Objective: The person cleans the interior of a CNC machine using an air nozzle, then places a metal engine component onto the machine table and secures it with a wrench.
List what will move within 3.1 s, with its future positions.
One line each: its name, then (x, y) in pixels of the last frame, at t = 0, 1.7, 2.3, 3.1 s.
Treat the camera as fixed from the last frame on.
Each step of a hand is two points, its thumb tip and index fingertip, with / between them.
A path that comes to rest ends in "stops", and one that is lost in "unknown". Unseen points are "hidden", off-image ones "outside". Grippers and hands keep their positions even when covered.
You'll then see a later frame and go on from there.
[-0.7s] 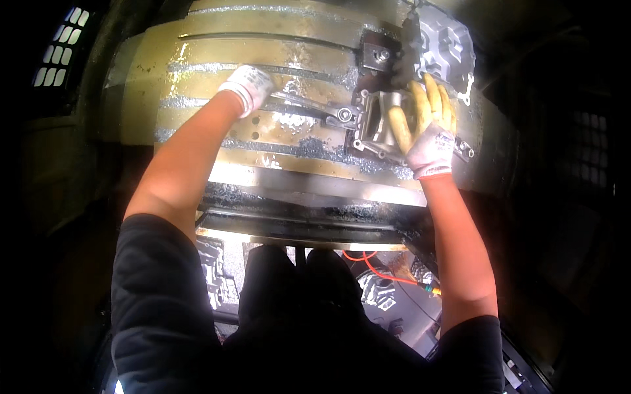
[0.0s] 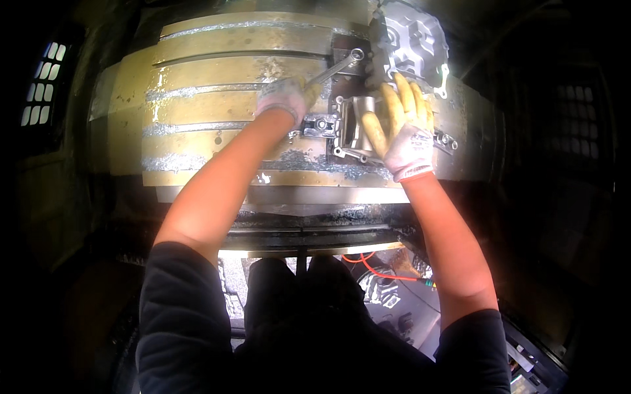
silver combination wrench: (319, 78) (338, 31) (209, 140) hidden
left hand: (316, 84)/(300, 92) outside/(355, 4) (220, 119)/(242, 140) (395, 341)/(387, 333)
right hand: (370, 117)/(388, 87) (370, 124)/(388, 85) (370, 113)/(390, 80) (345, 325)/(340, 321)

